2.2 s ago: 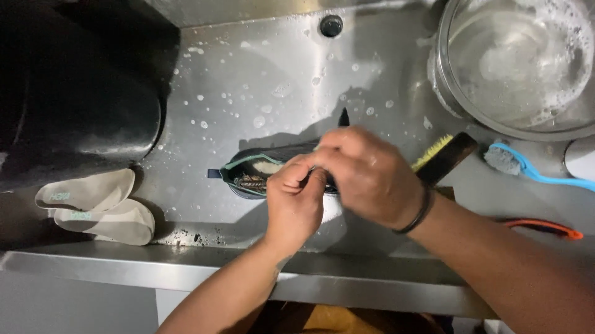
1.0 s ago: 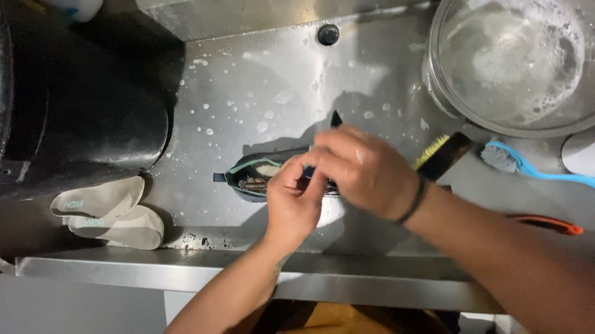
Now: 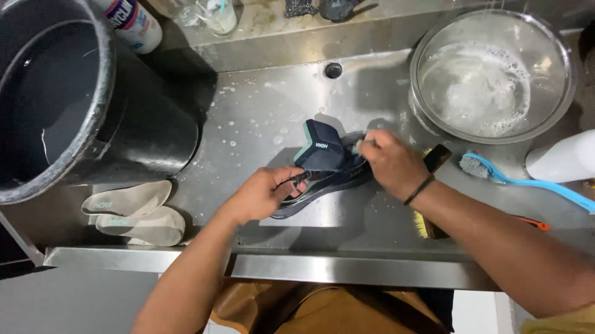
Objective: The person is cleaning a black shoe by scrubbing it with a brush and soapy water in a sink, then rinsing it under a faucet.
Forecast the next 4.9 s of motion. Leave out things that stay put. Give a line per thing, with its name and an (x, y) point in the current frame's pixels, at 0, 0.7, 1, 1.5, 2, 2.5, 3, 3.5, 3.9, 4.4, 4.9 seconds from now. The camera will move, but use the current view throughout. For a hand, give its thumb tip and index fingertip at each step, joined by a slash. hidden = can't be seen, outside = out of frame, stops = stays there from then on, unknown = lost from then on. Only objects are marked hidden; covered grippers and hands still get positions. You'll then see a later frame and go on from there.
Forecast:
black sneaker with green lining: (321, 172) (326, 150) (328, 146) (323, 142) (320, 156) (324, 147) (313, 137) (285, 149) stops
small green scouring pad: (359, 146) (310, 148) (315, 143) (322, 136) (330, 128) (316, 165) (301, 205) (348, 157) (386, 120) (320, 175) (308, 183)
left hand: (293, 184)/(305, 181) (293, 159)/(306, 152) (293, 158)/(300, 148) (291, 159)/(295, 145) (291, 161)/(294, 147) (295, 160)/(293, 138) (282, 154)/(280, 137) (295, 175)/(283, 141) (296, 215)/(297, 158) (306, 203)/(301, 161) (305, 204)/(305, 160)
right hand: (366, 149)/(366, 148) (318, 148)/(314, 145) (308, 186)/(295, 182) (309, 170)/(295, 168) (330, 130)/(329, 123) (311, 195)/(297, 194) (304, 206)/(307, 205) (454, 90)/(448, 101) (387, 133)/(381, 115) (331, 170)/(328, 177) (317, 180)/(311, 189)

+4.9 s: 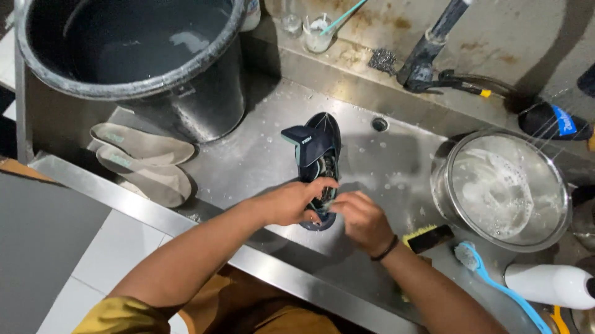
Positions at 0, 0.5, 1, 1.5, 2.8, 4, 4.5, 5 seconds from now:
black sneaker with green lining: (319, 167) (316, 165) (355, 182) (377, 161) (333, 140) (324, 135) (324, 136) (330, 139)
small green scouring pad: (329, 204) (375, 190) (429, 174) (372, 170) (325, 149) hidden (321, 144) (317, 161)
left hand: (318, 221)/(335, 183) (300, 191)/(339, 172) (351, 172)/(341, 168) (355, 162)/(351, 175) (313, 126)/(324, 137) (298, 116)/(304, 130) (298, 115)/(306, 129) (300, 118)/(300, 130)
right hand: (339, 205)/(328, 210) (485, 183)/(478, 176) (448, 184)/(437, 171) (385, 183)/(366, 183) (338, 156)/(325, 150) (315, 148)/(306, 153) (336, 147)/(326, 152) (324, 164)/(319, 166)

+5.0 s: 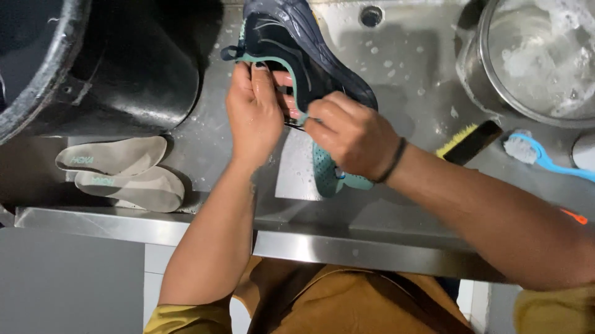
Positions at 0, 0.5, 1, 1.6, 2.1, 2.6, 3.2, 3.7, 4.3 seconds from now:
black sneaker with green lining: (311, 79) (310, 72) (314, 82) (335, 82) (322, 68) (329, 81) (314, 107) (304, 111) (308, 116)
small green scouring pad: (303, 119) (295, 107) (351, 91) (388, 91) (325, 97) (380, 86) outside outside outside
left hand: (259, 66)/(267, 83) (260, 71)/(274, 79) (259, 75)/(264, 68) (321, 105)/(288, 58) (320, 107)/(280, 58) (298, 97)/(274, 56) (264, 78)/(276, 75) (280, 73)/(284, 77) (268, 67)/(268, 85)
right hand: (313, 122)/(309, 124) (302, 111)/(299, 117) (368, 85)/(360, 86) (402, 93)/(393, 72) (341, 97)/(325, 96) (393, 85)/(383, 88) outside outside outside

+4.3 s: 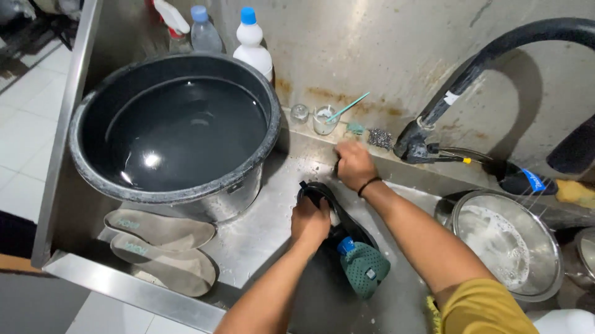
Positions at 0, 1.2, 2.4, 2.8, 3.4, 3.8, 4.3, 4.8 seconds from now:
black sneaker with green lining: (344, 239) (361, 267) (353, 260) stops
left hand: (319, 199)/(313, 210) (317, 190)/(315, 205) (349, 170)/(354, 166) (299, 137)/(286, 124) (301, 157)/(291, 127) (323, 171)/(333, 156) (291, 155)/(285, 150) (319, 162)/(317, 139)
right hand: (341, 156)/(333, 147) (472, 211)/(470, 212) (449, 179)/(436, 175) (481, 222)/(477, 222) (462, 195)/(456, 194) (481, 222)/(472, 220) (484, 221)/(471, 214) (402, 149)/(386, 148)

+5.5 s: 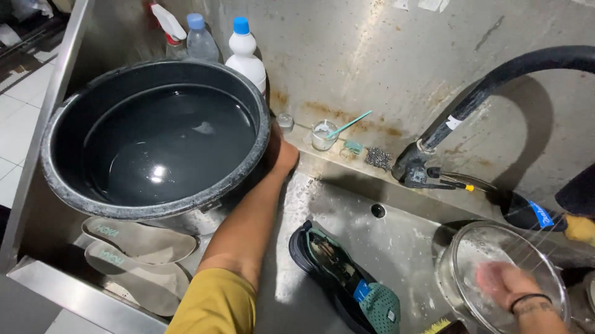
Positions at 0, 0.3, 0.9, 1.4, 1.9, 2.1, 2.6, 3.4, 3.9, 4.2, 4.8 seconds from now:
black sneaker with green lining: (344, 280) (344, 280) (344, 280) (344, 280) (344, 280) (344, 280) (335, 277) (358, 312) (369, 308) (389, 262) (320, 177)
black plastic shoe tree: (330, 257) (330, 257) (330, 257) (330, 257) (330, 257) (330, 257) (319, 253) (426, 293) (505, 322) outside outside
left hand: (294, 137)/(280, 121) (309, 178)/(310, 142) (296, 204)/(309, 203) (339, 180)/(341, 178) (384, 219)/(390, 211) (333, 219)/(339, 210) (314, 292)/(308, 225) (370, 311)/(381, 270) (393, 333)/(401, 255) (419, 314)/(440, 266) (355, 254)/(383, 250)
right hand: (494, 263)/(485, 266) (378, 163)/(367, 159) (483, 266)/(484, 275) (482, 236)/(470, 234) (484, 236)/(479, 227) (475, 270)/(467, 264) (333, 251)/(329, 245) (428, 305)/(428, 304) (474, 312)/(465, 283) outside (594, 170)/(588, 160)

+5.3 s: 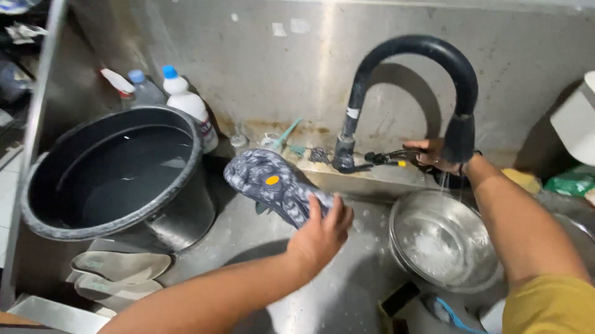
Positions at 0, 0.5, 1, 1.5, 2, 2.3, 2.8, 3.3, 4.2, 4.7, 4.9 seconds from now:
black sneaker with green lining: (277, 188) (299, 225) (297, 233) (324, 210) (329, 209) (328, 206) (318, 201) (316, 202) (332, 234) (327, 246) (327, 244)
black plastic shoe tree: (409, 155) (404, 169) stops
white pump bottle with black top: (495, 317) (495, 317) (516, 326) (518, 322) (516, 317) (515, 317) (513, 317) (515, 317) (442, 323) (360, 323) (356, 309)
left hand: (330, 239)/(342, 226) (285, 225)/(266, 203) (259, 232)/(261, 240) (271, 228)/(275, 243) (274, 226)/(284, 236) (269, 225)/(278, 237) (262, 226)/(276, 234) (260, 227)/(271, 238) (313, 269)/(306, 245) (317, 270)/(319, 248) (314, 274)/(314, 238)
right hand: (419, 157)/(404, 144) (557, 268)/(550, 251) (527, 300)/(582, 289) (530, 303)/(585, 291) (538, 303)/(582, 292) (537, 303)/(579, 289) (535, 304)/(576, 290) (533, 305)/(575, 290) (463, 284)/(485, 260) (343, 276)/(342, 250) (349, 264)/(354, 242)

